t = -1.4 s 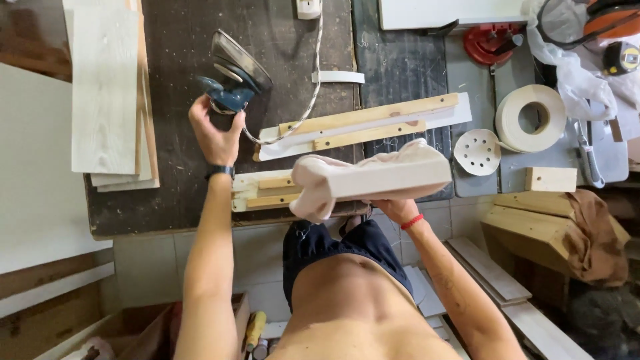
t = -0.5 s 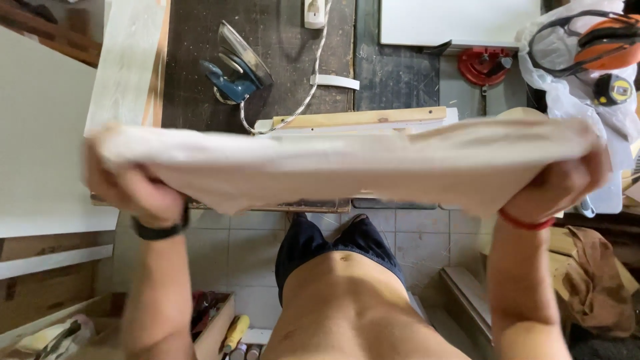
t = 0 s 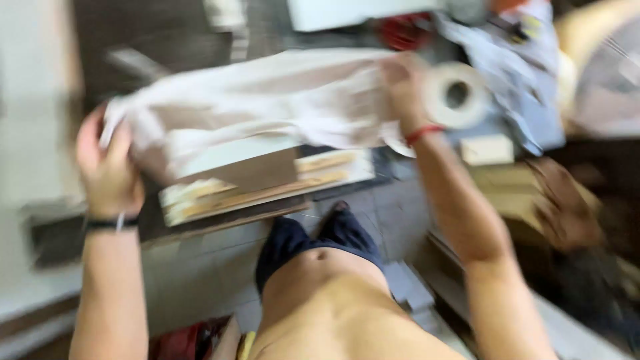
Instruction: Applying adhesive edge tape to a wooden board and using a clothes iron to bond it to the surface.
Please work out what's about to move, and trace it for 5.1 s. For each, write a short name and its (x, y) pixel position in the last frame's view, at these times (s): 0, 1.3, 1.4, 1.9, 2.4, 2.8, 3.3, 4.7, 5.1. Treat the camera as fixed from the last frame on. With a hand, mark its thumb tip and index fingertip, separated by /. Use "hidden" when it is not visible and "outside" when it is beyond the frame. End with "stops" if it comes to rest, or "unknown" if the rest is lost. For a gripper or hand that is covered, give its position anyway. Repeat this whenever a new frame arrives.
pale pink cloth: (260, 110) (264, 140) stops
white edge-banded board: (235, 165) (253, 155) (235, 161) (217, 166) (223, 168) (248, 155) (260, 161) (248, 171) (240, 179)
small wooden block: (487, 151) (333, 142) (286, 150) (246, 164) (245, 172) (335, 152) (413, 84) (261, 134) (254, 155)
left hand: (125, 127)/(109, 107) (264, 170)/(233, 158) (264, 170)/(233, 159) (250, 167)/(225, 172) (251, 169)/(231, 174) (263, 172)/(230, 166) (271, 175)/(236, 171) (272, 180)/(236, 178) (270, 181)/(240, 181)
right hand: (385, 69)/(389, 67) (320, 165)/(283, 134) (274, 182)/(226, 155) (214, 192)/(177, 175) (216, 194)/(187, 176) (307, 170)/(291, 153) (392, 139)/(348, 68) (224, 168)/(191, 142) (217, 184)/(193, 165)

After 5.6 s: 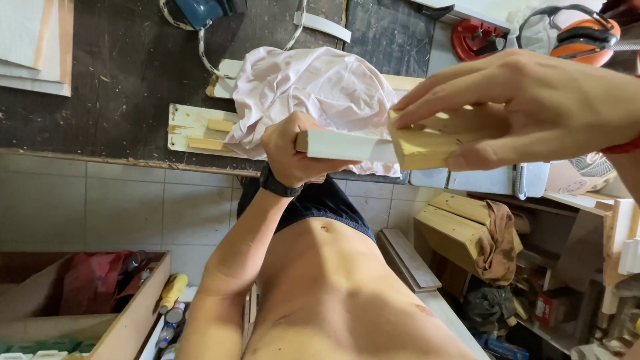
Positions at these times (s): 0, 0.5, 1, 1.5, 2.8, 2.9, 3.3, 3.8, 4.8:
white edge-banded board: (352, 147) (360, 140) (347, 136) (330, 136) (330, 136) (326, 136) (320, 141) (341, 147) (342, 139)
small wooden block: (440, 136) (504, 140) (490, 140) (459, 113) (345, 135) (340, 134) (290, 132) (296, 90) (379, 143)
left hand: (355, 158)/(319, 134) (353, 154)/(311, 127) (351, 153)/(310, 118) (352, 142)/(318, 123) (345, 147)/(309, 136) (343, 145)/(306, 139) (328, 131)/(313, 144) (354, 158)/(309, 143) (357, 155)/(312, 137)
right hand: (451, 161)/(397, 127) (517, 159)/(464, 122) (496, 169)/(443, 124) (464, 172)/(478, 98) (352, 163)/(320, 129) (343, 166)/(312, 130) (307, 165)/(257, 123) (308, 134)/(263, 78) (380, 170)/(362, 137)

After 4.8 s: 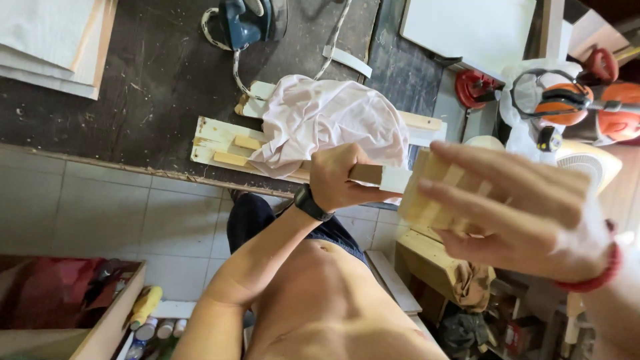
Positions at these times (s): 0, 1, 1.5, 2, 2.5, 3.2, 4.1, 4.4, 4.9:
white edge-banded board: (385, 178) (396, 180) (396, 187) (390, 190) (390, 190) (371, 192) (368, 189) (367, 189) (393, 186)
small wooden block: (440, 192) (468, 201) (567, 205) (488, 197) (533, 199) (465, 192) (449, 194) (496, 205) (529, 189)
left hand: (398, 194)/(356, 173) (394, 187)/(372, 163) (386, 195)/(365, 162) (387, 199)/(364, 167) (384, 201)/(364, 166) (388, 205)/(366, 175) (379, 188)/(355, 170) (381, 200)/(357, 174) (389, 200)/(356, 170)
right hand: (434, 214)/(430, 187) (467, 198)/(465, 212) (548, 226)/(577, 193) (480, 234)/(500, 191) (539, 232)/(522, 174) (474, 213)/(424, 179) (462, 214)/(410, 176) (512, 224)/(451, 188) (525, 215)/(518, 169)

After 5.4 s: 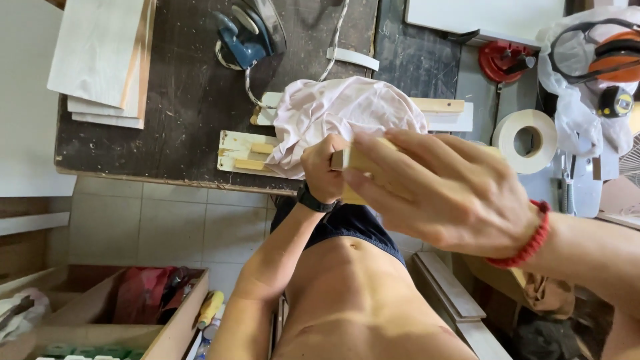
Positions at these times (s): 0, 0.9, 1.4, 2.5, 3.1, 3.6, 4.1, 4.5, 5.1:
white edge-banded board: (342, 160) (380, 168) (384, 171) (380, 168) (385, 167) (389, 167) (349, 165) (348, 160) (362, 167)
small wooden block: (372, 175) (480, 156) (536, 141) (456, 149) (267, 151) (578, 156) (508, 208) (544, 149) (538, 154)
left hand: (352, 152)/(340, 161) (378, 173)/(352, 149) (381, 176)/(361, 170) (382, 178)/(354, 161) (376, 178)/(347, 163) (382, 181)/(361, 150) (380, 180)/(339, 128) (376, 190)/(334, 142) (335, 177)/(307, 144)
right hand: (370, 167)/(353, 172) (496, 208)/(507, 143) (532, 184)/(540, 123) (469, 189)/(426, 143) (304, 172)/(268, 135) (597, 145)/(581, 122) (503, 199)/(528, 188) (534, 150)/(554, 137) (501, 148)/(514, 132)

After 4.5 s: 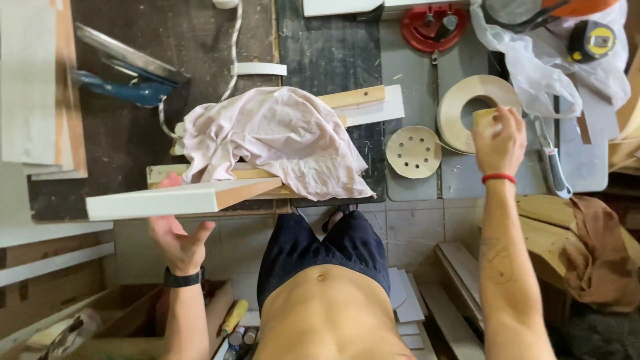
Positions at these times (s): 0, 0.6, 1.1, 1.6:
white edge-banded board: (175, 198) (210, 198) (222, 197) (218, 205)
left hand: (212, 222)/(164, 181) (177, 214)/(149, 185) (194, 207)/(179, 176) (190, 207)/(188, 176)
right hand: (474, 130)/(496, 110) (399, 142)/(409, 123) (223, 217)/(227, 179) (217, 203)/(231, 168)

